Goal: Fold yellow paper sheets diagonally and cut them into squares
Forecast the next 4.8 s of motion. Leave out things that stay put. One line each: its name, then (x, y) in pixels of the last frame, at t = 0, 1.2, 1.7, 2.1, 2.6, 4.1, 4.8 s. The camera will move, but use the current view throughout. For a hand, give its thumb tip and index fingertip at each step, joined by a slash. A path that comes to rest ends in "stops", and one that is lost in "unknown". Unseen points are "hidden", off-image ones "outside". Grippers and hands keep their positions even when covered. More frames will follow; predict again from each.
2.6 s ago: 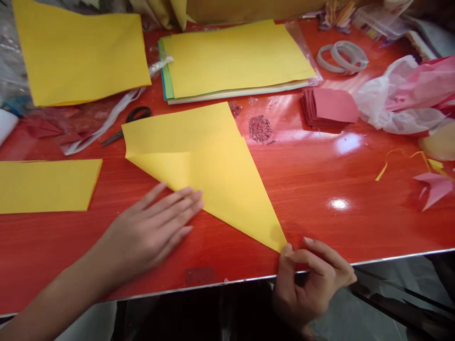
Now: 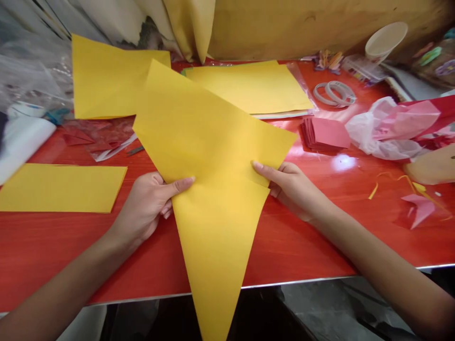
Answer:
diagonally folded yellow paper sheet: (213, 175) (213, 173) (217, 180) (216, 181) (218, 179) (223, 186) (224, 189)
left hand: (197, 181)/(180, 196) (168, 154)/(151, 142) (176, 165)/(159, 164) (172, 165)/(157, 165) unknown
right hand: (256, 162)/(244, 163) (250, 176)/(241, 177) (248, 180)/(244, 185) (247, 180)/(242, 182) (248, 178)/(252, 187) (244, 178)/(249, 187) (244, 177)/(245, 184)

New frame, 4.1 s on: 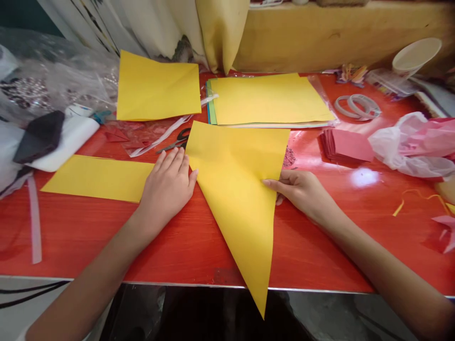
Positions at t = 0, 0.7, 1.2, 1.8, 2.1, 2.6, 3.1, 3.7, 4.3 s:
diagonally folded yellow paper sheet: (240, 188) (242, 190) (242, 183) (240, 179) (239, 176) (241, 176) (241, 173) (242, 174) (238, 193)
left hand: (195, 172)/(191, 157) (211, 199)/(221, 183) (236, 245)/(239, 205) (264, 277)/(258, 245) (260, 279)/(266, 247) (258, 284)/(286, 269) (258, 339)/(282, 332) (271, 297)/(276, 332) (277, 301)/(278, 326)
right hand: (262, 181)/(266, 191) (263, 181)/(262, 187) (264, 181)/(262, 187) (264, 181)/(261, 185) (265, 181)/(261, 184) (265, 179)/(261, 184) (265, 179)/(262, 182) (273, 173)/(265, 177) (267, 185)/(259, 184)

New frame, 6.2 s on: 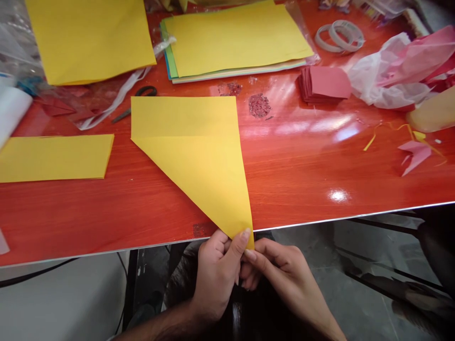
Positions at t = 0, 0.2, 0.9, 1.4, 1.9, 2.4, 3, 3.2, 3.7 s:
diagonally folded yellow paper sheet: (200, 152) (201, 152) (207, 148) (207, 148) (213, 146) (211, 154) (203, 186) (196, 185) (195, 190)
left hand: (247, 229)/(243, 252) (248, 229)/(244, 252) (251, 235)/(247, 252) (252, 234)/(246, 253) (254, 240)/(249, 255) (245, 234)/(238, 257) (161, 179)/(152, 214) (134, 166)/(135, 195) unknown
right hand: (246, 252)/(244, 274) (247, 252)/(244, 275) (240, 262)/(242, 278) (241, 264)/(244, 278) (247, 259)/(245, 280) (253, 272)/(255, 294) (257, 340)/(286, 337) outside (248, 333)/outside

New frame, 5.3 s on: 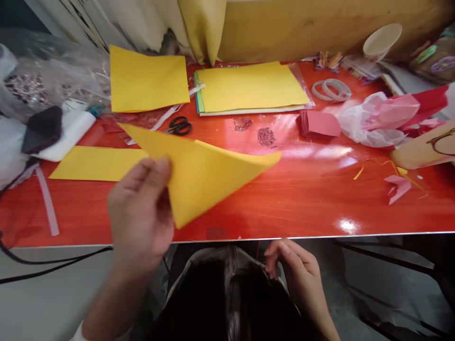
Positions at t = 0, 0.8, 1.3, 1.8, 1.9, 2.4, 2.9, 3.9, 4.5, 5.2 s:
diagonally folded yellow paper sheet: (203, 175) (188, 203) (185, 190) (178, 200) (180, 199) (202, 203) (201, 22) (219, 43) (206, 55) (211, 54)
black-handled scissors: (176, 128) (176, 128) (176, 128) (167, 129) (167, 129) (140, 126) (292, 102) (246, 152) stops
left hand: (163, 162)/(175, 167) (6, 238)/(36, 246) (37, 213)/(94, 226) (108, 188)/(119, 201) (124, 194)/(131, 194) (168, 190)/(162, 195) (162, 102)/(156, 94) (148, 98)/(146, 94) (167, 111)/(168, 102) (171, 113)/(173, 105)
right hand: (276, 242)/(265, 255) (315, 183)/(271, 170) (330, 89)/(300, 99) (183, 127)/(180, 130) (182, 130)/(183, 132) (173, 145)/(161, 123) (281, 124)/(281, 103) (243, 166)/(231, 153) (238, 166)/(231, 159) (238, 165)/(231, 158)

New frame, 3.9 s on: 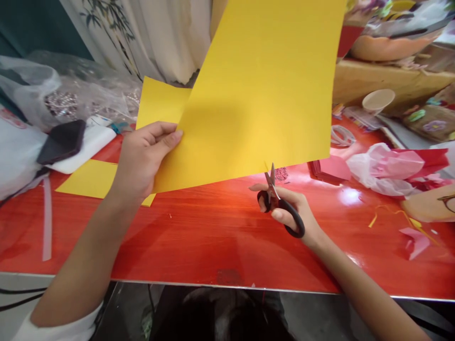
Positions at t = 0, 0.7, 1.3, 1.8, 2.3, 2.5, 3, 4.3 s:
diagonally folded yellow paper sheet: (259, 99) (245, 106) (250, 106) (250, 106) (251, 108) (250, 108) (249, 108) (250, 115)
left hand: (184, 134)/(183, 130) (199, 147)/(200, 137) (202, 149)/(203, 141) (202, 148)/(204, 139) (202, 150)/(203, 139) (202, 151)/(204, 139) (203, 150)/(205, 139) (208, 155)/(210, 145)
right hand: (270, 211)/(252, 191) (263, 208)/(251, 195) (262, 206)/(251, 194) (264, 205)/(252, 193) (263, 205)/(251, 195) (263, 205)/(253, 197) (263, 203)/(262, 205) (264, 198)/(263, 205)

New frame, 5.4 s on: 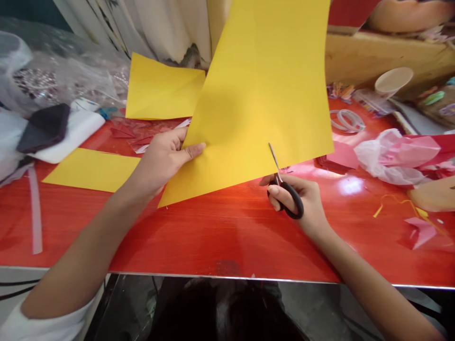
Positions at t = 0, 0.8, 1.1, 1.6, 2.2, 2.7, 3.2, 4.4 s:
diagonally folded yellow paper sheet: (259, 99) (262, 101) (264, 102) (264, 103) (260, 103) (254, 110) (252, 114) (261, 116)
left hand: (208, 146)/(210, 134) (212, 150)/(212, 143) (214, 150)/(214, 144) (215, 152)/(216, 144) (217, 157)/(218, 146) (216, 155)/(216, 151) (216, 157)/(217, 154) (221, 162)/(222, 161)
right hand: (266, 185)/(266, 195) (267, 185)/(274, 200) (267, 184)/(278, 203) (268, 184)/(280, 204) (267, 186)/(283, 206) (263, 194)/(283, 209) (267, 195)/(282, 209) (271, 194)/(282, 208)

